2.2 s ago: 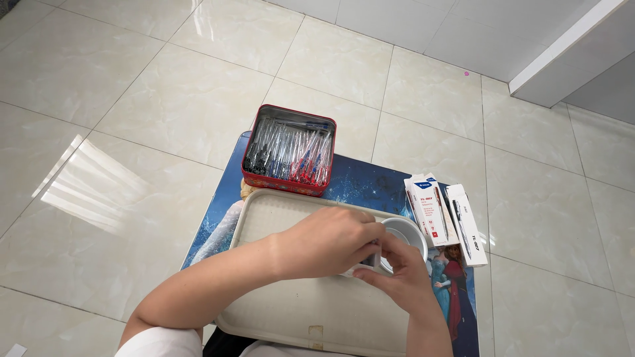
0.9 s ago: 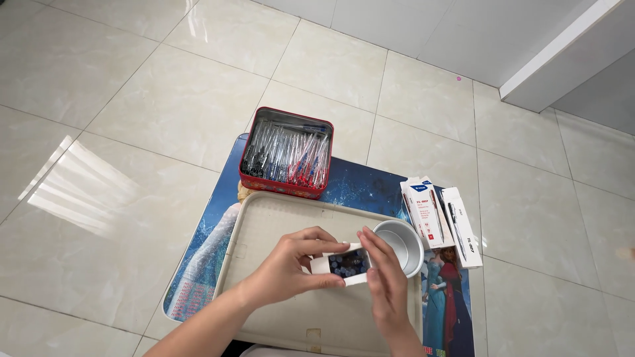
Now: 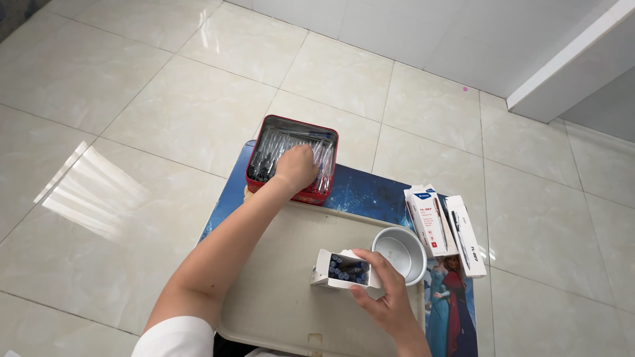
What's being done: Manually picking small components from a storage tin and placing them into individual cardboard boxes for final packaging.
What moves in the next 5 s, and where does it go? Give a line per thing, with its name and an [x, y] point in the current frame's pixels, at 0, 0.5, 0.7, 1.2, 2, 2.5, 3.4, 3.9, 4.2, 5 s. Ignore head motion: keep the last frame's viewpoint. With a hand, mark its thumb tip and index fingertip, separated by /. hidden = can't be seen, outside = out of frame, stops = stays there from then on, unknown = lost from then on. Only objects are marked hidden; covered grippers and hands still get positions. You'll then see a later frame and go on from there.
white and blue pen box: [344, 271] [344, 270] [353, 275] [362, 275] [346, 268] [353, 275] [347, 259] [347, 254] [364, 268] [345, 264]
clear pen with blue cap: hidden [340, 183] [356, 250] hidden hidden hidden hidden hidden hidden hidden
clear pen with blue cap: hidden hidden hidden hidden [299, 134] [365, 249] hidden hidden hidden hidden
left hand: [315, 166]/[306, 163] [344, 222]/[346, 211] [360, 271]/[360, 256] [315, 190]/[313, 175] [297, 155]/[291, 149] [364, 267]/[359, 258] [340, 288]/[358, 221] [339, 273]/[349, 220] [357, 291]/[367, 258] [280, 164]/[280, 159]
right hand: [349, 287]/[356, 255] [351, 287]/[360, 252] [352, 287]/[361, 253] [372, 292]/[384, 252] [355, 283]/[364, 246] [353, 289]/[364, 253] [360, 285]/[376, 243] [352, 287]/[371, 242] [354, 292]/[373, 240] [363, 284]/[359, 254]

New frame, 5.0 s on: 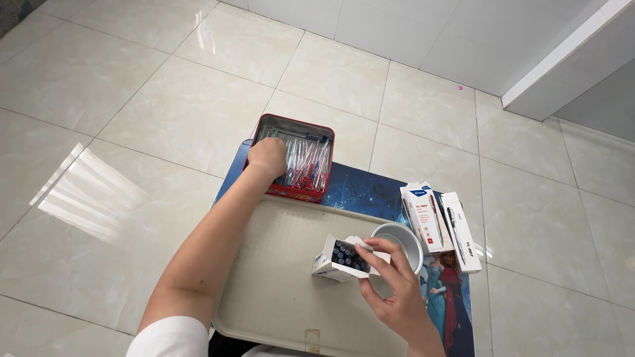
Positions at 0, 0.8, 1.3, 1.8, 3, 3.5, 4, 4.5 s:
white and blue pen box: [342, 261] [344, 268] [346, 264] [355, 260] [354, 258] [346, 263] [347, 264] [346, 276]
left hand: [277, 163]/[277, 159] [365, 260]/[360, 240] [362, 247]/[361, 242] [356, 244]/[350, 237] [370, 231]/[376, 220] [294, 164]/[288, 160] [294, 167]/[286, 158] [290, 167]/[288, 160]
right hand: [361, 281]/[356, 251] [359, 280]/[364, 252] [361, 278]/[375, 238] [364, 277]/[380, 238] [368, 274]/[384, 237] [361, 277]/[374, 241] [360, 279]/[370, 248] [361, 303]/[353, 271]

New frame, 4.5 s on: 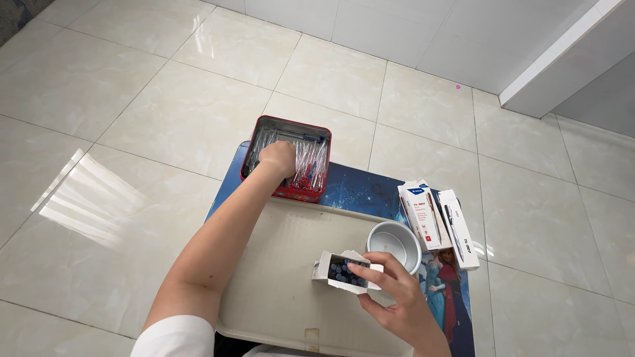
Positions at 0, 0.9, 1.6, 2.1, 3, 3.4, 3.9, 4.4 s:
left hand: [288, 167]/[286, 160] [349, 263]/[347, 222] [290, 156]/[285, 153] [284, 162]/[286, 158] [295, 156]/[294, 156] [317, 174]/[307, 164] [314, 167]/[307, 163] [322, 167]/[306, 166]
right hand: [359, 299]/[351, 267] [355, 290]/[352, 260] [356, 291]/[352, 258] [357, 290]/[361, 255] [358, 289]/[366, 254] [359, 290]/[366, 253] [358, 290]/[366, 253] [359, 287]/[374, 269]

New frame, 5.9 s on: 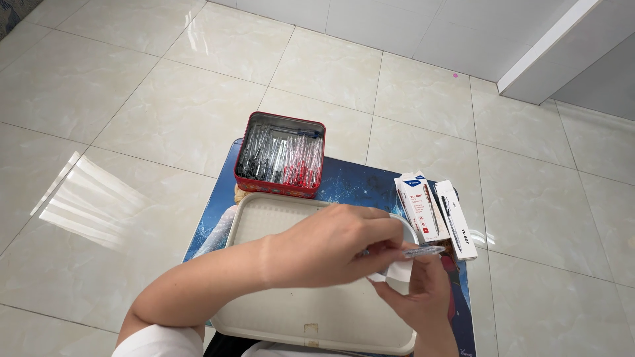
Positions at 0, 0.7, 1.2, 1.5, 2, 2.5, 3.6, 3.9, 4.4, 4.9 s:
white and blue pen box: [390, 271] [360, 269] [329, 265] [335, 268] [332, 272] [366, 283] [336, 268] [345, 268] [354, 277] [351, 290]
clear pen with blue cap: hidden hidden hidden hidden [331, 185] [365, 261] hidden hidden hidden hidden
left hand: [392, 264]/[385, 249] [369, 270]/[358, 264] [277, 143]/[279, 144] [277, 150]/[280, 150] [324, 175]/[321, 172] [355, 278]/[352, 262] [311, 162]/[305, 162] [283, 134]/[286, 133] [285, 136]/[286, 139] [282, 131]/[281, 126]
right hand: [373, 284]/[400, 256] [349, 284]/[362, 253] [341, 285]/[348, 251] [343, 287]/[352, 253] [343, 294]/[342, 268] [347, 294]/[349, 267] [347, 288]/[356, 262] [354, 285]/[364, 266] [364, 299]/[364, 271] [374, 315]/[360, 296]

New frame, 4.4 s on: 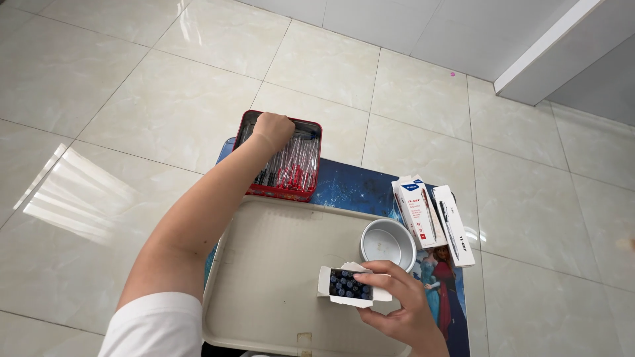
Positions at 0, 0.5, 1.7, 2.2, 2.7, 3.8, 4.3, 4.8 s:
white and blue pen box: [349, 286] [347, 299] [368, 312] [376, 297] [373, 293] [348, 290] [347, 282] [349, 291]
clear pen with blue cap: [302, 134] [294, 124] [368, 284] hidden hidden hidden hidden hidden
left hand: [280, 133]/[280, 137] [276, 128]/[275, 124] [359, 308]/[365, 292] [363, 308]/[377, 295] [353, 307]/[366, 299] [350, 320]/[348, 268] [350, 296]/[344, 264] [347, 311]/[353, 281]
right hand: [360, 308]/[360, 280] [370, 324]/[356, 306] [365, 322]/[367, 291] [360, 312]/[372, 266] [364, 310]/[381, 266] [353, 311]/[368, 293] [363, 295]/[365, 290] [354, 314]/[359, 310]

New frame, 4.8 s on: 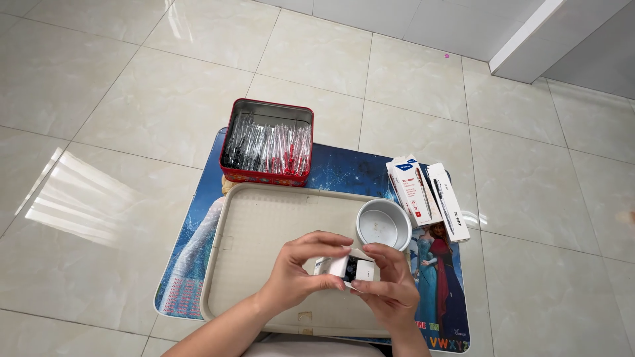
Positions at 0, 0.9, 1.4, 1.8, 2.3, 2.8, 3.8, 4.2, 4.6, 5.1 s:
white and blue pen box: [345, 270] [337, 270] [391, 139] [441, 159] [442, 195] [448, 192] stops
white box with black pen picture: [449, 202] [449, 202] [450, 199] [512, 226] [533, 267] [374, 244] [329, 236] [331, 245] [330, 238] [334, 236]
left hand: [342, 287]/[347, 258] [340, 254]/[346, 237] [381, 93]/[380, 97] [437, 122]/[431, 127] [437, 160]/[438, 162] [384, 259]/[404, 208] [307, 237]/[318, 219] [273, 168]/[272, 164] [242, 148]/[247, 149] [293, 189]/[293, 183]
right hand: [350, 290]/[354, 286] [347, 257]/[350, 234] [436, 222]/[462, 195] [513, 250]/[521, 241] [521, 293]/[526, 276] [368, 268]/[383, 230] [338, 259]/[330, 243] [343, 259]/[331, 241] [335, 255]/[343, 226] [332, 249]/[355, 210]

